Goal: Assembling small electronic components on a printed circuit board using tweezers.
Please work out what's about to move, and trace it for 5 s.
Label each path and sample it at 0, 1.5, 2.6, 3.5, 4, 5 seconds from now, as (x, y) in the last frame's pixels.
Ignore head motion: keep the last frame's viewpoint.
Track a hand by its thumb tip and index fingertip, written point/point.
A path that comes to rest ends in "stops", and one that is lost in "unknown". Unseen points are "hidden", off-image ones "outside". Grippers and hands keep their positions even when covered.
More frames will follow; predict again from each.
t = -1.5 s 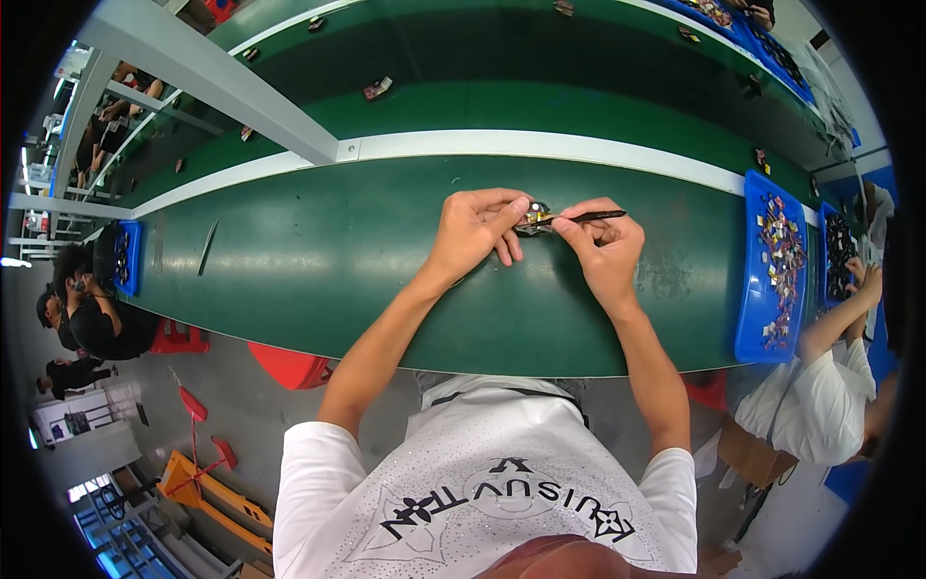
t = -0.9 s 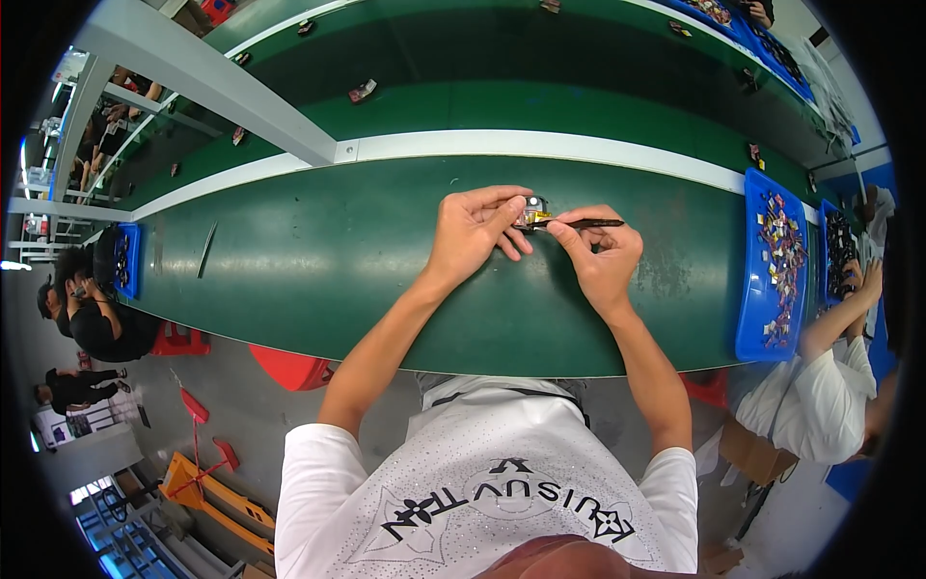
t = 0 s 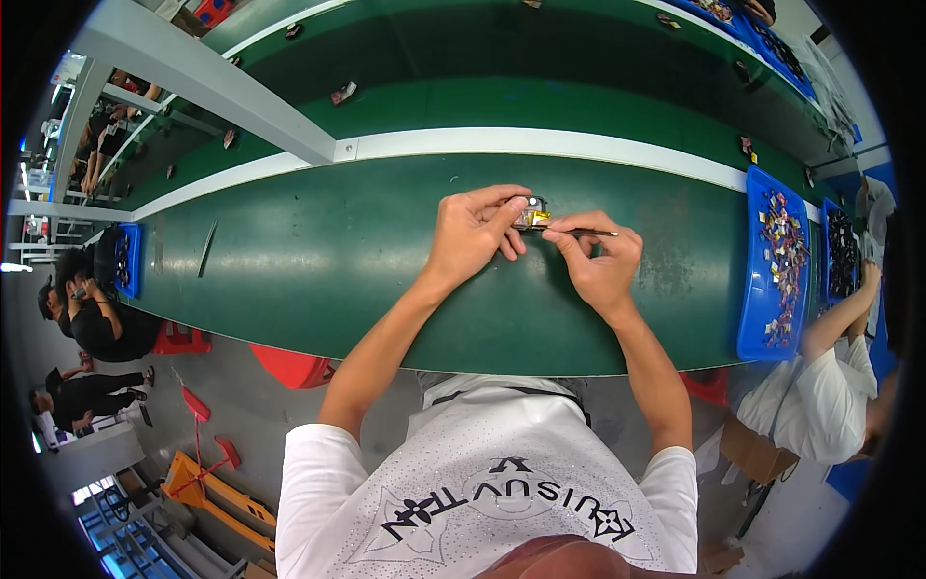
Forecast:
black tweezers: (582, 232) (597, 203) (594, 208) (591, 207) (588, 207) (575, 203)
small circuit board assembly with battery: (532, 214) (426, 80) stops
left hand: (521, 202)/(527, 195) outside/(623, 544) outside/(611, 578) (590, 501)/(638, 446) (558, 34)/(601, 81) (670, 102)/(669, 97)
right hand: (548, 229)/(557, 223) (581, 200)/(588, 195) (577, 204)/(585, 200) (581, 208)/(589, 202) (569, 205)/(578, 199) (561, 202)/(571, 198)

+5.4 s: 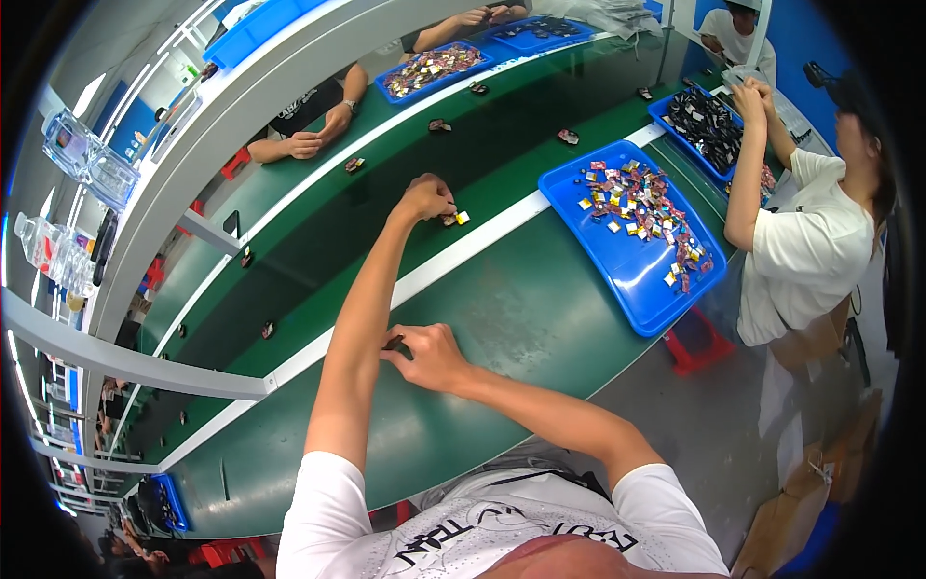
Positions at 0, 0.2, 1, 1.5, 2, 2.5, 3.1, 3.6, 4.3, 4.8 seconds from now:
black tweezers: (396, 346) (395, 347) (391, 332) (407, 343) (417, 338) (417, 328) (417, 330) stops
small circuit board assembly with battery: (451, 217) (433, 222) (324, 381) (334, 374) (336, 378) (323, 394) (324, 394) (322, 393) (321, 390) (325, 383)
left hand: (451, 209)/(446, 207) (428, 213)/(424, 217) (353, 357)/(359, 351) (366, 364)/(369, 357) stops
right hand: (386, 352)/(389, 342) (384, 355)/(387, 345) (382, 345)/(382, 336) (397, 354)/(399, 346) (405, 349)/(409, 340) (407, 337)/(408, 330) (408, 339)/(410, 332) (408, 340)/(410, 334) stops

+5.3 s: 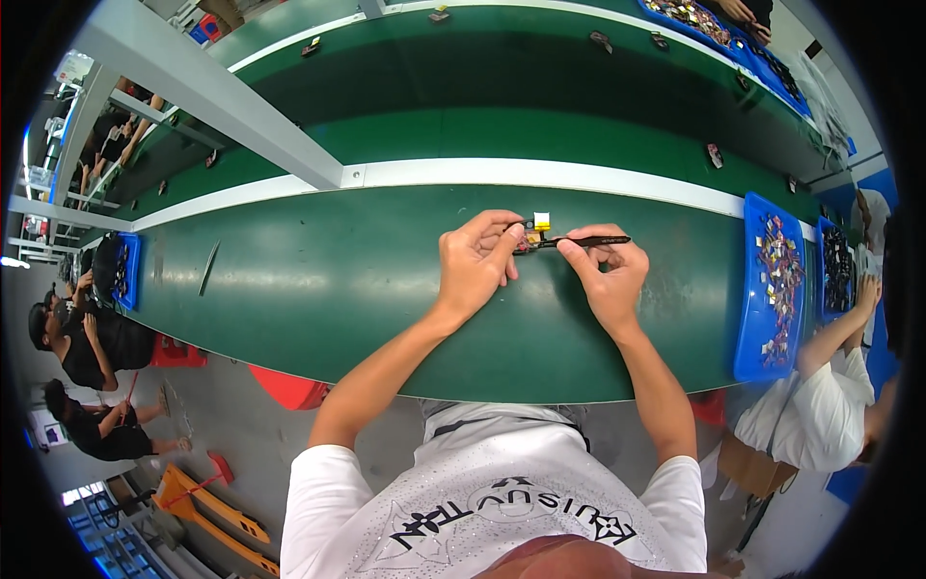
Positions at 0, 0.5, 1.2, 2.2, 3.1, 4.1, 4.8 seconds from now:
black tweezers: (584, 242) (583, 238) (582, 239) (584, 256) (583, 255) (570, 258) (575, 272)
small circuit board assembly with battery: (532, 233) (533, 233) (536, 239) (544, 243) stops
left hand: (517, 230)/(520, 222) (516, 230)/(520, 222) (519, 231)/(523, 225) (524, 232)/(538, 226) stops
right hand: (564, 242)/(573, 236) (564, 241)/(571, 233) (562, 243)/(568, 237) (558, 253)/(566, 250) (560, 253)/(567, 248) (551, 257)/(559, 251) (549, 263)/(556, 264)

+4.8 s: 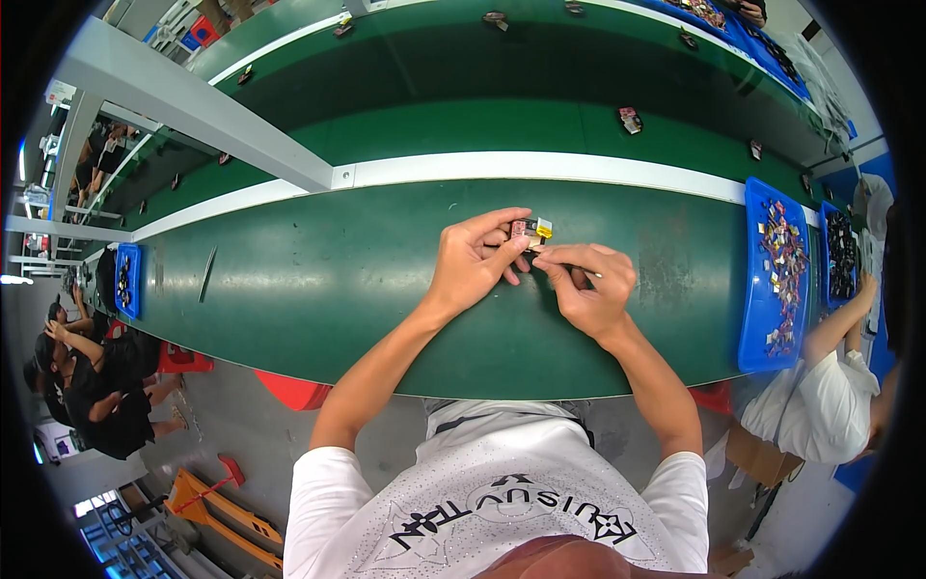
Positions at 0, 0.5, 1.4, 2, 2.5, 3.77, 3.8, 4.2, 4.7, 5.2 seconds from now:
black tweezers: (569, 265) (553, 276) (544, 253) (550, 254) (558, 239) (580, 230) stops
small circuit board assembly with battery: (531, 236) (529, 242) (411, 112) stops
small circuit board assembly with battery: (629, 120) (629, 120) (629, 120) (598, 129) (497, 219) (533, 224) (534, 224) (539, 225) (545, 225) (548, 229)
left hand: (523, 236)/(530, 213) (515, 237)/(520, 223) (495, 69)/(493, 71) (581, 110)/(572, 109) (495, 189)/(499, 191) (515, 218)/(516, 209) (516, 219)/(517, 210) (524, 224)/(525, 213) stops
right hand: (543, 257)/(549, 257) (537, 265)/(534, 268) (531, 248)/(540, 248) (534, 251)/(541, 249) (541, 242)/(548, 233) (560, 232)/(569, 224) stops

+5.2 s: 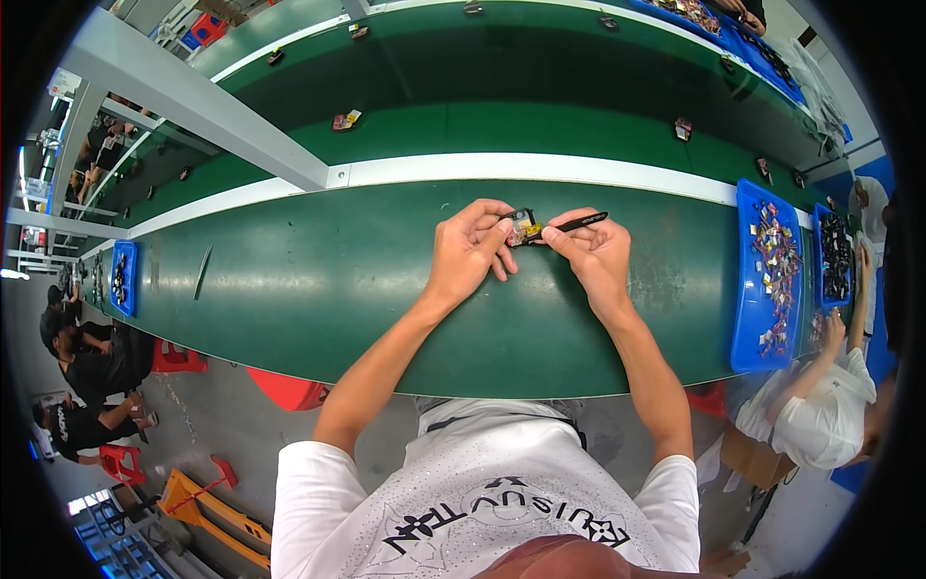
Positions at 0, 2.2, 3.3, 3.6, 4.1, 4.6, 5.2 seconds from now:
black tweezers: (569, 226) (574, 242) (568, 257) (555, 250) (559, 231) stops
small circuit board assembly with battery: (524, 227) (530, 226) (535, 234) (529, 227) (423, 109) (386, 117) (386, 117)
small circuit board assembly with battery: (683, 129) (683, 129) (683, 129) (683, 129) (683, 129) (640, 121) (637, 128)
left hand: (507, 223)/(512, 215) (516, 222)/(525, 202) (526, 231)/(531, 218) (518, 224)/(522, 210) (413, 89)/(401, 82) (598, 102)/(598, 97) (572, 96)/(564, 92)
right hand: (549, 232)/(552, 224) (549, 240)/(557, 231) (550, 250)/(550, 250) (542, 244)/(547, 243) (545, 228)/(554, 226) stops

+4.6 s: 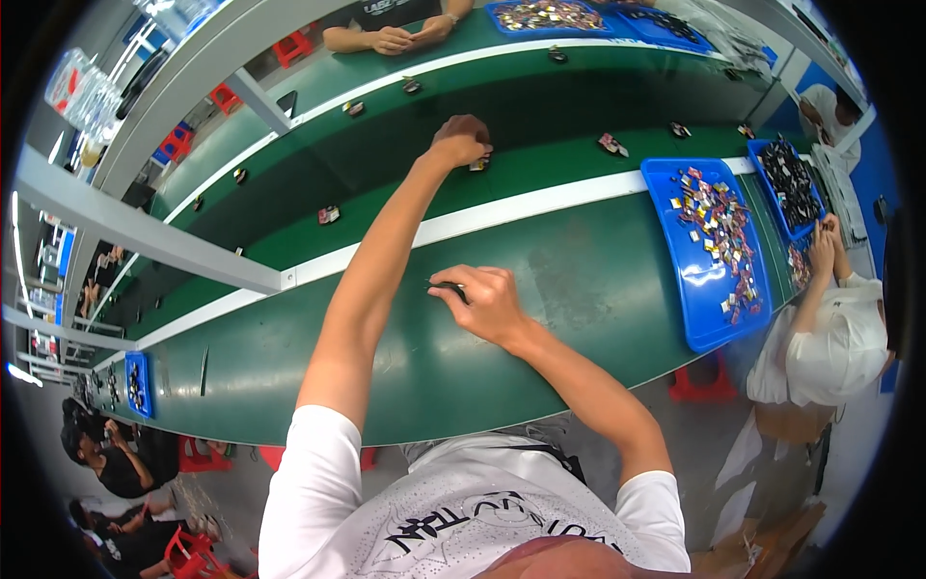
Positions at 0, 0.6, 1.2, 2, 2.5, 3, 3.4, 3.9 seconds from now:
black tweezers: (450, 287) (451, 281) (461, 282) (470, 276) stops
small circuit board assembly with battery: (479, 159) (466, 170) (390, 286) (381, 295) stops
left hand: (484, 146)/(484, 141) (456, 151)/(449, 150) (406, 267)/(408, 266) (414, 280)/(415, 275) (416, 282)/(417, 275) (416, 282)/(423, 276) (417, 283)/(427, 269) (414, 284)/(427, 269)
right hand: (438, 287)/(443, 284) (438, 285)/(444, 280) (442, 294)/(448, 285) (453, 283)/(459, 276) stops

